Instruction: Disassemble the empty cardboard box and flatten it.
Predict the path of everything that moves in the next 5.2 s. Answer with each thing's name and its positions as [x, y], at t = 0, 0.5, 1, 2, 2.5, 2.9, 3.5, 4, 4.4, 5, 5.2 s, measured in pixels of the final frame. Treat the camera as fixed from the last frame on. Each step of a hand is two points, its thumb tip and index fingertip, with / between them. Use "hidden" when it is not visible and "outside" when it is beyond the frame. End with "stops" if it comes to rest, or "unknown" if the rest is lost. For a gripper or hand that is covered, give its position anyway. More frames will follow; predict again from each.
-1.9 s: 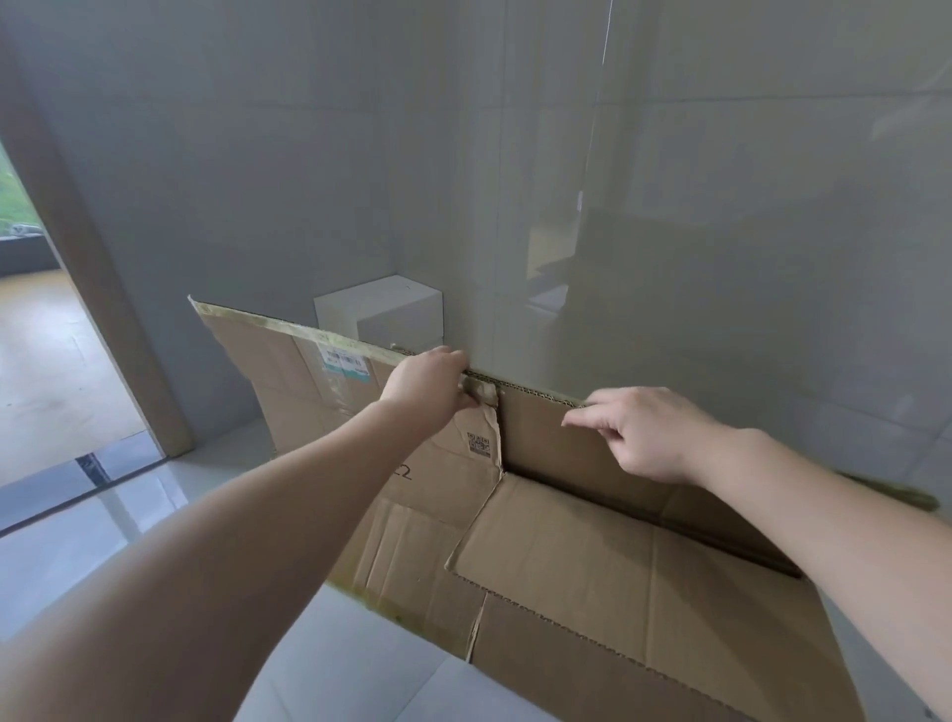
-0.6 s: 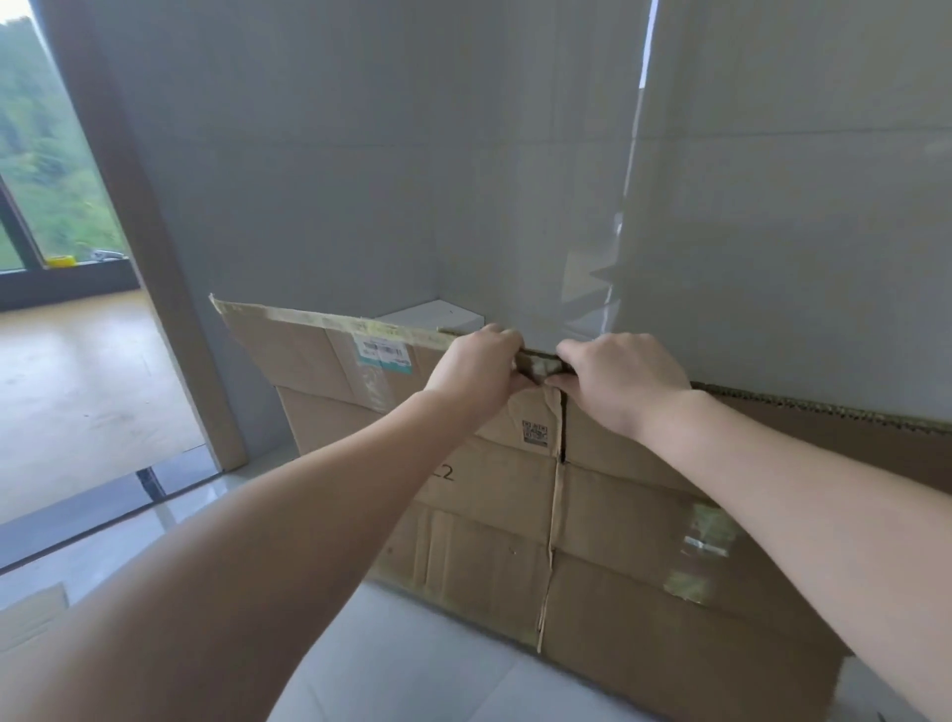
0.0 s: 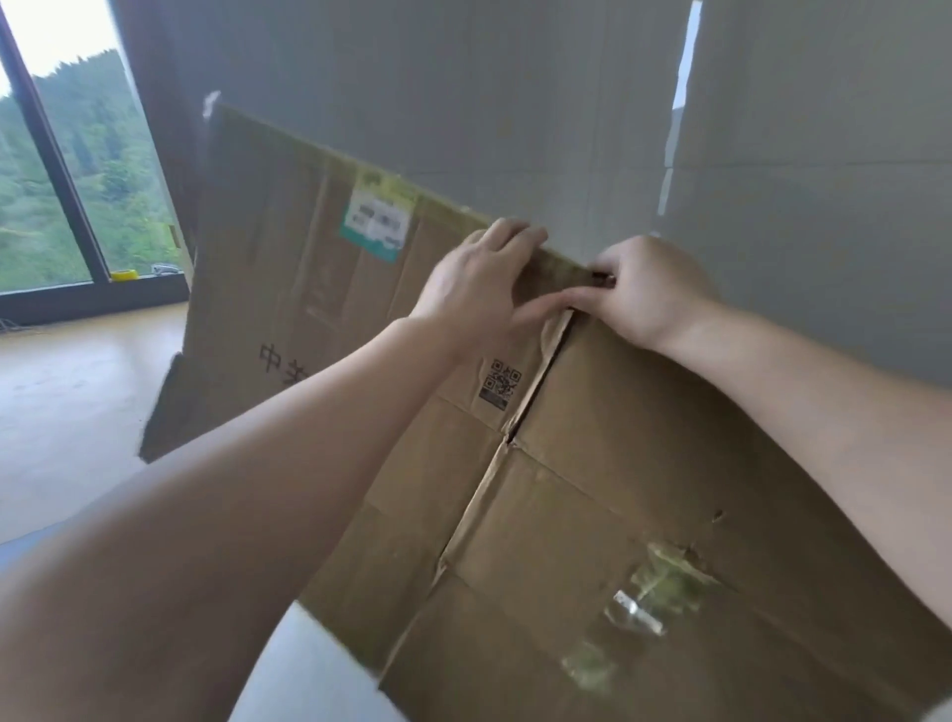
large flattened cardboard box: [479, 491] [542, 653] [555, 664] [565, 672] [562, 673] [553, 683] [527, 662] stops
cardboard box with two white labels: [94, 649] [94, 649] [94, 649] [94, 649] [94, 649] [94, 649] [94, 649] [94, 649] outside [165, 571] [353, 421]
left hand: [569, 290]/[540, 229] [562, 519]/[556, 485] [529, 585]/[526, 558] outside/[503, 673] [438, 670]/[369, 686] [399, 687]/outside [348, 710]/outside outside/[40, 713] outside [236, 554]/[222, 557] [362, 435]/[356, 437]
right hand: [557, 291]/[605, 307] [629, 519]/[656, 533] [647, 533]/[672, 552] outside/[554, 682] [569, 674]/[581, 626] [553, 671]/[565, 623] [509, 664]/[523, 619] [237, 658]/[255, 594] [290, 664]/[303, 609] [318, 559]/[343, 511] [418, 431]/[449, 413]

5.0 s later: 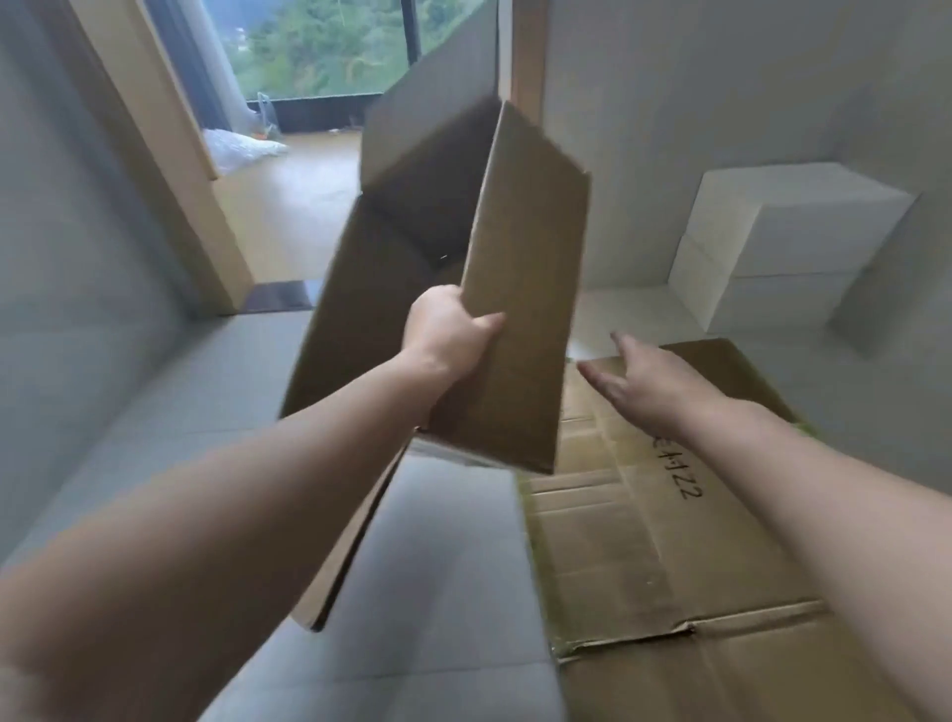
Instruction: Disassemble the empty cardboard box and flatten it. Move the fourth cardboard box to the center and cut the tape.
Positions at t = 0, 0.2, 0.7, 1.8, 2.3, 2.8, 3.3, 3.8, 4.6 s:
cardboard box with two white labels: [431, 320] [652, 223] outside [900, 559] [902, 570] [902, 570] [902, 570] [880, 563] [873, 560]
left hand: [503, 312]/[488, 312] [718, 194]/[702, 200] outside outside outside outside outside outside/[935, 663] outside/[921, 679]
right hand: [577, 357]/[611, 322] [801, 223]/[839, 226] outside outside outside outside outside outside outside

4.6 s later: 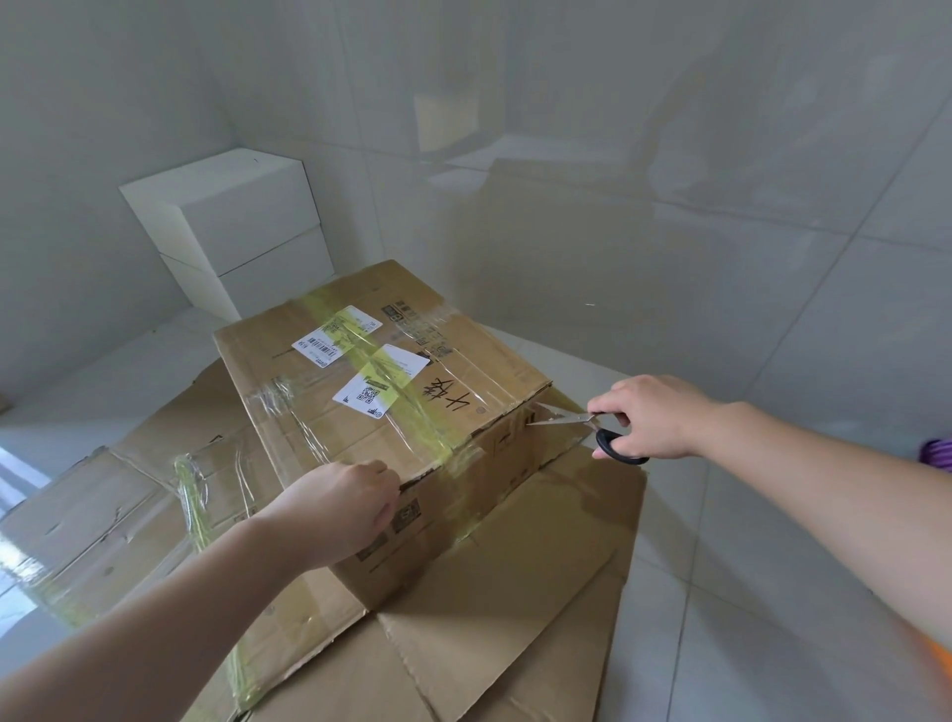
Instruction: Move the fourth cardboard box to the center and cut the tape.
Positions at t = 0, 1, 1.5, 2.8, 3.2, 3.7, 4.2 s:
black-handled scissors: [592, 421] [574, 438] [585, 421] [506, 452] [511, 451] [499, 457] [470, 472]
left hand: [392, 486]/[377, 506] [386, 493]/[366, 512] [386, 492]/[370, 511] [387, 491]/[371, 510] [370, 502]/[356, 516] [374, 503]/[358, 517] [381, 495]/[367, 510]
right hand: [588, 449]/[580, 406] [570, 462]/[563, 425] [581, 442]/[577, 412] [512, 474]/[496, 430] [530, 458]/[500, 430] [510, 479]/[505, 453] [479, 496]/[469, 458]

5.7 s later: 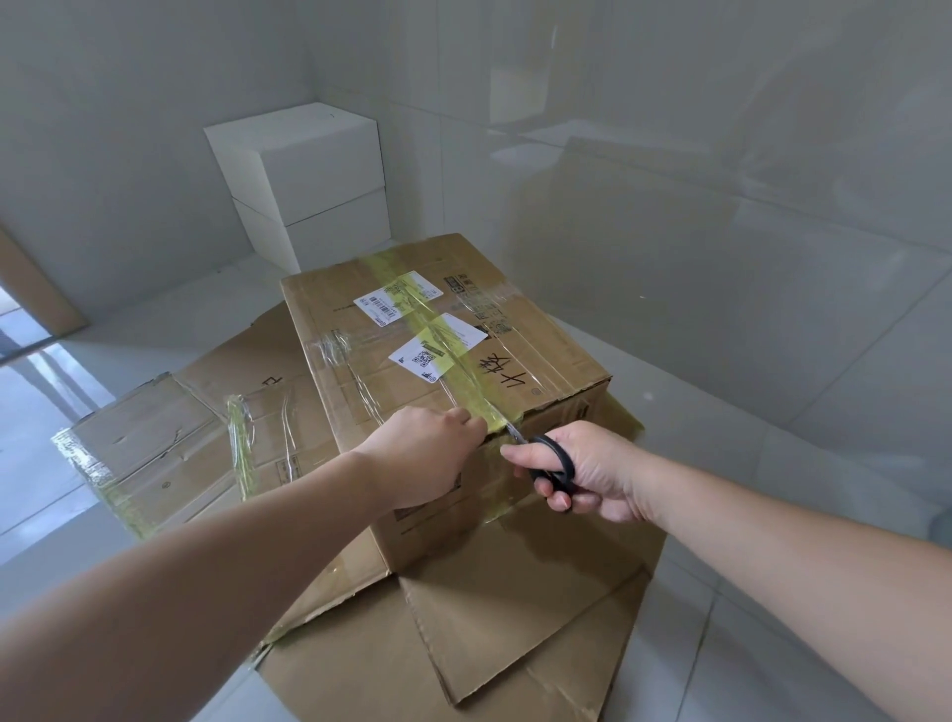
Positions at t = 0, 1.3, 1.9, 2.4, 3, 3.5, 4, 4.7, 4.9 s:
cardboard box with two white labels: [439, 397] [442, 422] [452, 441] stops
black-handled scissors: [528, 447] [536, 447] [546, 446] [537, 406] [509, 400] [507, 399] [496, 401] [440, 362] [438, 359]
left hand: [449, 443]/[464, 435] [481, 492]/[490, 486] [518, 519]/[523, 518] [554, 362]/[563, 329] [500, 364]/[498, 371] [503, 372]/[496, 375] [491, 380]/[485, 380] [433, 344]/[427, 347] [428, 337]/[422, 340]
right hand: [497, 457]/[520, 473] [501, 434]/[527, 469] [528, 426]/[541, 476] [547, 383]/[541, 413] [546, 417]/[551, 382] [497, 473]/[516, 398] [502, 474]/[508, 389] [495, 480]/[504, 389] [490, 474]/[503, 384]

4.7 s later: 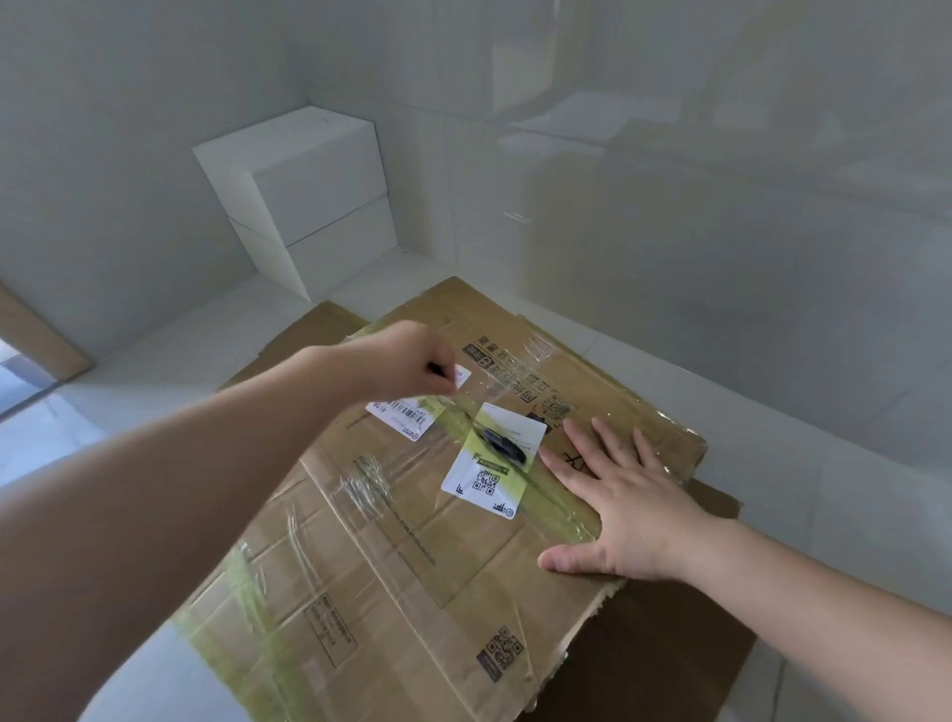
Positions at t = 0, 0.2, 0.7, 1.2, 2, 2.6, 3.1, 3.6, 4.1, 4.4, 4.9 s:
cardboard box with two white labels: [483, 491] [483, 491] [483, 491] [483, 491] [483, 491] [483, 491] [483, 491] [483, 491] [483, 491] [483, 491] [484, 463]
black-handled scissors: [466, 412] [463, 408] [463, 408] [427, 375] [411, 360] [362, 315] [360, 311] [334, 295] [421, 311] [451, 294] [547, 352]
left hand: [457, 393]/[450, 397] [451, 383]/[443, 387] [453, 378]/[445, 381] [411, 351]/[407, 352] [403, 335]/[397, 336] [350, 291]/[348, 293] [345, 286]/[343, 288] [318, 264]/[314, 267] [390, 269]/[389, 269] [441, 335]/[454, 337] [416, 329]/[398, 301]
right hand: [542, 561]/[542, 442] [535, 554]/[539, 435] [463, 469]/[495, 388] [463, 471]/[491, 388] [419, 423]/[454, 352] [417, 420]/[449, 348] [376, 394]/[414, 337] [377, 382]/[414, 330] [440, 305]/[436, 315] [449, 299]/[445, 308] [525, 365]/[559, 368]

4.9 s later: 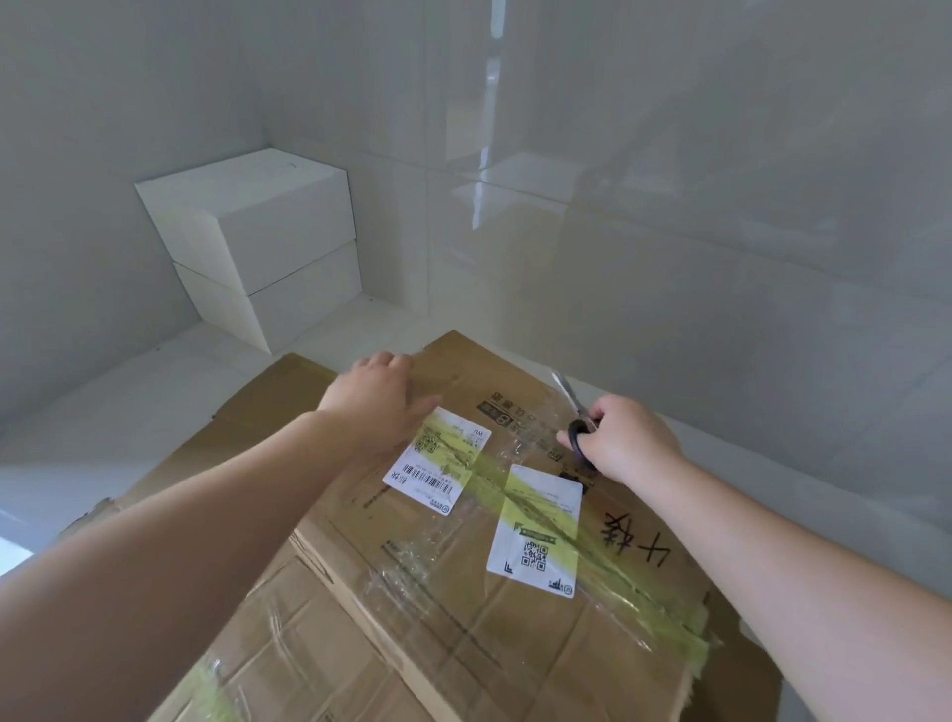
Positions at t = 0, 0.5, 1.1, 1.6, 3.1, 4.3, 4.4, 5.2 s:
cardboard box with two white labels: [491, 529] [493, 535] [456, 488] [422, 482] [398, 476] [427, 549] [427, 542] [419, 546]
black-handled scissors: [579, 414] [675, 486] [598, 369] [472, 472] [514, 469] [630, 510] [672, 543] [687, 570]
left hand: [439, 394]/[411, 362] [458, 408]/[404, 366] [367, 411]/[301, 380] [345, 391]/[311, 368] [311, 413]/[264, 398] [523, 643]/[488, 636] [557, 646]/[517, 634] [569, 599]/[534, 626]
right hand: [558, 429]/[590, 430] [647, 489]/[703, 490] [568, 374]/[611, 366] [448, 538]/[466, 466] [502, 494]/[519, 483] [617, 536]/[597, 485] [659, 572]/[628, 520] [706, 587]/[673, 565]

